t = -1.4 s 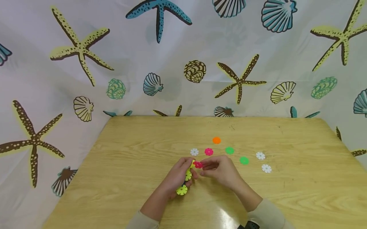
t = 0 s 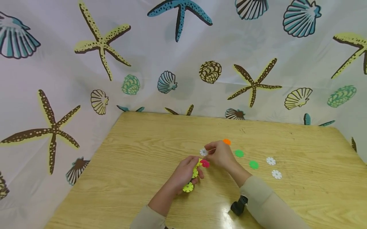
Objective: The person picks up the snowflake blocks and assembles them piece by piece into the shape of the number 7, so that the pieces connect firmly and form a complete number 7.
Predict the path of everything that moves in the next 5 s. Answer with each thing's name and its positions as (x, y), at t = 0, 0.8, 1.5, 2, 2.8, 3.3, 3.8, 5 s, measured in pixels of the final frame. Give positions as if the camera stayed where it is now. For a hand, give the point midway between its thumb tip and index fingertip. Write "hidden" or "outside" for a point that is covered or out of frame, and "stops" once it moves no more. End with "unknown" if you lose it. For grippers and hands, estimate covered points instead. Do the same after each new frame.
white snowflake block: (204, 152) (204, 153) (204, 153) (207, 154) (210, 159) (212, 163) (213, 167) (211, 166)
right hand: (193, 149) (191, 149) (192, 147) (195, 147) (199, 152) (201, 155) (202, 158) (200, 158)

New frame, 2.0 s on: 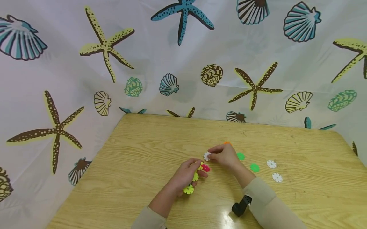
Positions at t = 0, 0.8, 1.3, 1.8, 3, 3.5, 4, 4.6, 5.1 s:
yellow and blue snowflake block chain: (195, 177) (196, 176) (195, 176) (196, 175) (198, 178) (200, 177) (199, 177) (199, 185) (198, 185)
white snowflake block: (208, 156) (211, 161) (213, 165) (214, 169) (212, 168) (216, 166) (215, 166) (212, 168) (212, 168)
left hand: (191, 156) (190, 156) (190, 155) (190, 155) (191, 156) (196, 158) (196, 159) (198, 159) (201, 160)
right hand: (196, 149) (200, 154) (202, 157) (203, 160) (201, 160) (206, 157) (206, 157) (203, 160) (202, 159)

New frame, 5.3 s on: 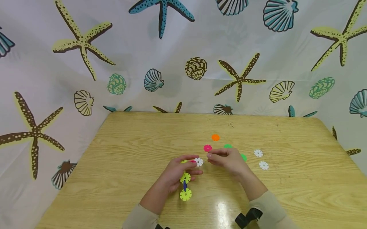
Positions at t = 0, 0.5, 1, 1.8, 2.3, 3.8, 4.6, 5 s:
yellow snowflake block: hidden (230, 169) (230, 169) (230, 168) (231, 168) (227, 166) (219, 167) (216, 166)
right hand: (196, 150) (202, 152) (210, 156) (215, 162) (215, 163) (213, 158) (207, 159) (204, 158)

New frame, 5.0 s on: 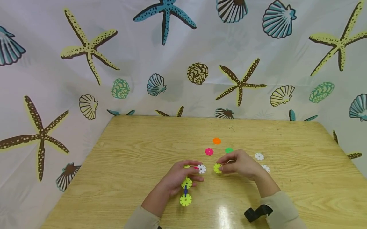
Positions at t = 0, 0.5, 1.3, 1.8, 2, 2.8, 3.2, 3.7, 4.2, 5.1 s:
yellow snowflake block: (218, 169) (213, 168) (207, 168) stops
right hand: (206, 161) (202, 161) (198, 162) (197, 162) (195, 162) (198, 156) (198, 152) (198, 147) stops

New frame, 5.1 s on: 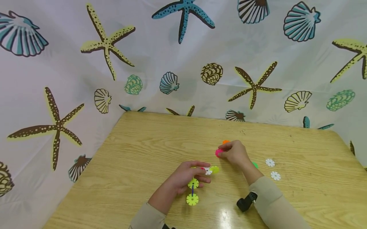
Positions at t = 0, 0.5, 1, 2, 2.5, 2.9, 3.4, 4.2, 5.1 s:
pink snowflake block: (219, 153) (219, 154) (220, 156) (225, 158) (225, 161) (224, 163) stops
right hand: (205, 147) (205, 148) (207, 150) (211, 152) (213, 153) (211, 156) stops

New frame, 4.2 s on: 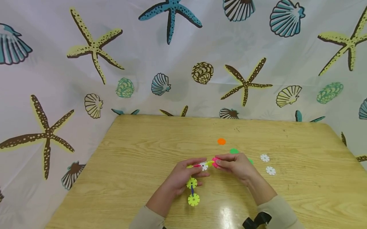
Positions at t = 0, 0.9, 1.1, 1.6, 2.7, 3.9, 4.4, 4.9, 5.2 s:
green snowflake block: (251, 162) (251, 162) (251, 162) (251, 162) (251, 162) (250, 160) (247, 161) (244, 160) (242, 160)
right hand: (203, 155) (205, 155) (208, 155) (214, 155) (229, 151) (232, 155) (232, 154) (229, 153) (227, 153)

